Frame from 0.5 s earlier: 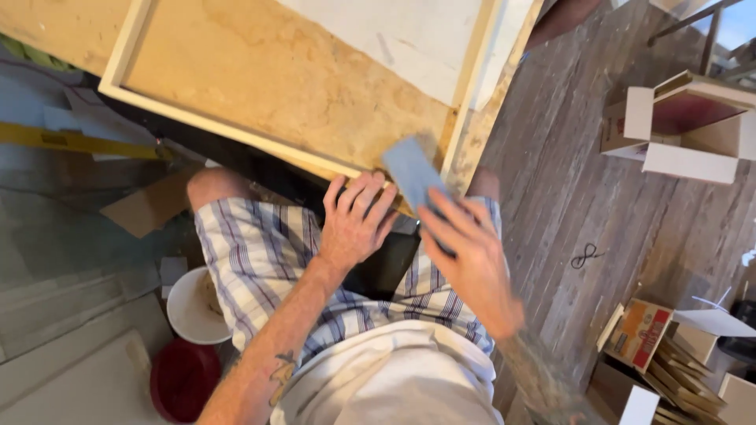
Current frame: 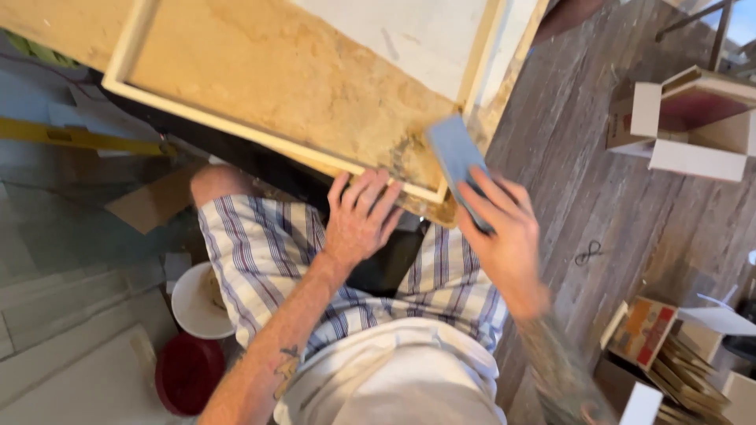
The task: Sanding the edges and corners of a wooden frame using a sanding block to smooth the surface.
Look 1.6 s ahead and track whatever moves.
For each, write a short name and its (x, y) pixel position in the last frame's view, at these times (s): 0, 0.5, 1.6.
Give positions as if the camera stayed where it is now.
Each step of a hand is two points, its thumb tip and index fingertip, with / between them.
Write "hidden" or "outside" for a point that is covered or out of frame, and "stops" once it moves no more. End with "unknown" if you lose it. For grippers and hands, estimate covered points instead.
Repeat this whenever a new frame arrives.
blue-gray sanding block: (465, 171) (446, 202) (576, 263)
left hand: (403, 210)/(402, 187) (402, 210)/(402, 186) (435, 229)/(416, 183)
right hand: (462, 215)/(456, 195) (449, 231)/(440, 214) (562, 276)/(576, 256)

